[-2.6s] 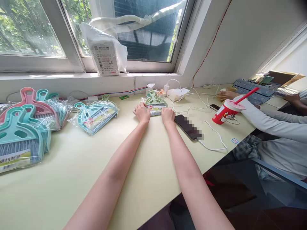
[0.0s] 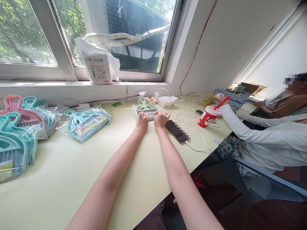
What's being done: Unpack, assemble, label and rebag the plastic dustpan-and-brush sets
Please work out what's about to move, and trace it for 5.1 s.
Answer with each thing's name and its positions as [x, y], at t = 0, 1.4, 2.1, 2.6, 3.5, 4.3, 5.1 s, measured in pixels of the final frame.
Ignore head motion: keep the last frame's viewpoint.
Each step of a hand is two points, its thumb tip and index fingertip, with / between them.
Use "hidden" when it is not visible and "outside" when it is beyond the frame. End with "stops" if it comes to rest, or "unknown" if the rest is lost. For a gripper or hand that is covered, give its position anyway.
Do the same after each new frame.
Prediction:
teal dustpan: [86, 123] [86, 123] [86, 123] [86, 123] [86, 123] [83, 127] [84, 137]
teal hand brush: [87, 123] [87, 123] [87, 123] [87, 123] [87, 123] [83, 126] [84, 136]
colorful label card: [92, 125] [92, 125] [92, 125] [92, 125] [92, 125] [91, 129] [94, 138]
clear plastic bag: [85, 124] [85, 124] [85, 124] [85, 124] [85, 124] [83, 127] [84, 136]
left hand: [146, 120]/[148, 118] [148, 121]/[152, 119] [150, 120]/[153, 118] [151, 121]/[155, 121] [113, 150]/[118, 148] [60, 145]/[59, 141] [71, 140]/[67, 139]
right hand: [159, 114]/[155, 116] [159, 113]/[155, 111] [157, 111]/[156, 110] [159, 112]/[156, 111] [143, 128]/[138, 128] [101, 123]/[104, 119] [109, 134]/[110, 126]

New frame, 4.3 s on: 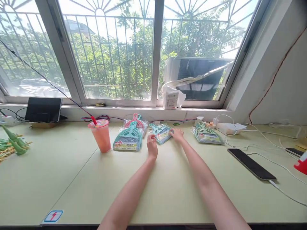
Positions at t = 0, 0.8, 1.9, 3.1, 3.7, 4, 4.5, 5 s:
teal dustpan: [161, 133] [167, 137] [167, 138] [171, 135] [172, 137] [169, 139] [177, 151] [178, 150]
teal hand brush: [161, 132] [167, 137] [168, 138] [172, 135] [173, 137] [170, 139] [178, 150] [179, 149]
colorful label card: [164, 135] [170, 141] [168, 142] [175, 139] [175, 140] [173, 141] [182, 151] [183, 150]
clear plastic bag: [160, 133] [166, 137] [167, 138] [171, 135] [172, 138] [165, 139] [169, 152] [166, 153]
right hand: [169, 133]/[170, 131] [178, 141]/[178, 136] [174, 147]/[173, 145] [177, 139]/[180, 138] [179, 138]/[180, 137] [177, 139]/[178, 138] [182, 147]/[179, 142] [183, 145]/[180, 141]

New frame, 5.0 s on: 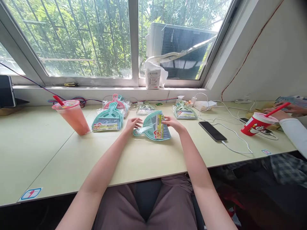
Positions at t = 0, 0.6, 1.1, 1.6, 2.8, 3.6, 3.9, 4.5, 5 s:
teal dustpan: [154, 127] [163, 114] [154, 118] [147, 117] [150, 130] [145, 126] [145, 130] [157, 135] [155, 137]
teal hand brush: [155, 126] [163, 114] [154, 117] [147, 116] hidden [171, 130] [167, 126] [156, 134] [155, 135]
colorful label card: [160, 127] [166, 117] [159, 119] [172, 131] [171, 130] hidden hidden hidden hidden
clear plastic bag: [142, 130] [118, 117] [125, 127] stops
left hand: [140, 118]/[141, 121] [97, 109]/[81, 108] [149, 120]/[153, 128] [140, 117]/[141, 119] [142, 121]/[143, 126] [138, 124]/[138, 120] [141, 123]/[141, 121] [152, 127]/[153, 125] [152, 127]/[152, 126]
right hand: [160, 122]/[159, 119] [168, 116]/[170, 116] [161, 118]/[161, 117] [173, 116]/[177, 110] unknown

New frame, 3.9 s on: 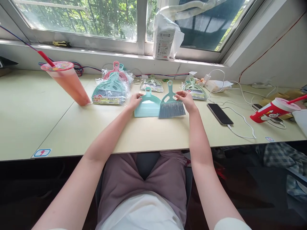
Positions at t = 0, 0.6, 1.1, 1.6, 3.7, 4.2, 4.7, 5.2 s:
teal dustpan: [147, 107] [159, 113] [157, 114] [157, 109] [153, 99] [150, 102] [147, 102] [147, 102]
teal hand brush: [171, 105] [159, 112] [157, 112] [158, 107] [153, 97] [149, 100] [146, 101] [146, 101]
left hand: [143, 98]/[144, 96] [156, 103]/[157, 101] [156, 103]/[156, 102] [155, 103]/[154, 103] [154, 103]/[152, 96] [149, 101]/[141, 93] [191, 99]/[195, 97] [190, 99]/[193, 95]
right hand: [173, 95]/[174, 94] [160, 100]/[160, 95] [157, 104]/[157, 103] [165, 95]/[163, 97] [198, 100]/[193, 96] [193, 98]/[188, 94] [194, 95]/[191, 93] [200, 94]/[198, 93]

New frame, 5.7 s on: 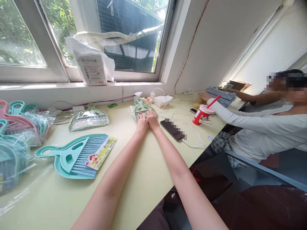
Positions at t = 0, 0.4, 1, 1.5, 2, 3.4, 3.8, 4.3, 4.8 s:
bagged green dustpan set: [142, 111] [142, 111] [140, 112] [139, 110] [138, 111] [138, 115] stops
teal dustpan: [79, 157] [79, 157] [79, 157] [79, 157] [79, 157] [79, 157] [79, 157] [104, 141] [102, 144]
teal hand brush: [82, 153] [82, 153] [82, 153] [82, 153] [82, 153] [82, 153] [82, 153] [104, 139] [101, 141]
colorful label card: [102, 153] [102, 153] [102, 153] [102, 153] [102, 153] [102, 153] [105, 154] [116, 143] [110, 157]
left hand: [149, 120]/[151, 117] [146, 121]/[150, 119] [140, 122]/[142, 118] [139, 123]/[138, 117] [139, 122]/[136, 117] [139, 131]/[141, 126] [99, 188]/[101, 178] [97, 152]/[79, 143] [93, 154]/[81, 144]
right hand: [147, 116]/[145, 115] [149, 117]/[147, 115] [150, 120]/[145, 113] [154, 118]/[150, 113] [145, 120]/[142, 119] [145, 131]/[140, 130] [116, 150]/[116, 147] [115, 144]/[118, 132] [114, 148]/[114, 140]

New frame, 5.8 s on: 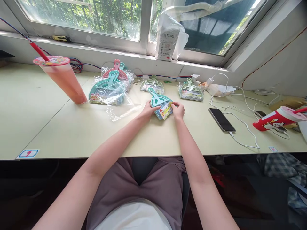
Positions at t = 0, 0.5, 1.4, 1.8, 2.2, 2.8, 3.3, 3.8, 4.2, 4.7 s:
teal dustpan: [161, 105] [161, 99] [162, 94] [158, 94] [159, 95] [161, 97] [161, 97] [157, 99] [163, 97] [158, 101]
teal hand brush: [160, 103] [161, 98] [162, 93] [158, 92] [158, 93] [161, 95] [161, 95] [157, 97] [162, 96] [157, 99]
colorful label card: [166, 111] [165, 107] [164, 101] [161, 100] [163, 101] [164, 103] [165, 102] [163, 103] [166, 103] [161, 104]
clear plastic bag: [121, 107] [121, 107] [121, 107] [121, 107] [121, 107] [118, 108] [128, 93] [122, 81] [135, 83] [140, 83]
left hand: [163, 106]/[156, 99] [163, 108]/[156, 95] [158, 106]/[155, 93] [156, 105]/[152, 94] [158, 104]/[156, 94] [138, 105]/[140, 104] [134, 106]/[141, 103] [130, 102]/[133, 89] [135, 101]/[141, 86] [145, 100]/[153, 90]
right hand: [172, 104]/[171, 104] [173, 101]/[173, 101] [177, 96]/[180, 94] [165, 100]/[170, 98] [163, 101]/[165, 100] [165, 101]/[168, 100] [165, 101]/[168, 101] [161, 103]/[164, 101] [166, 101]/[170, 100] [161, 102]/[164, 101]

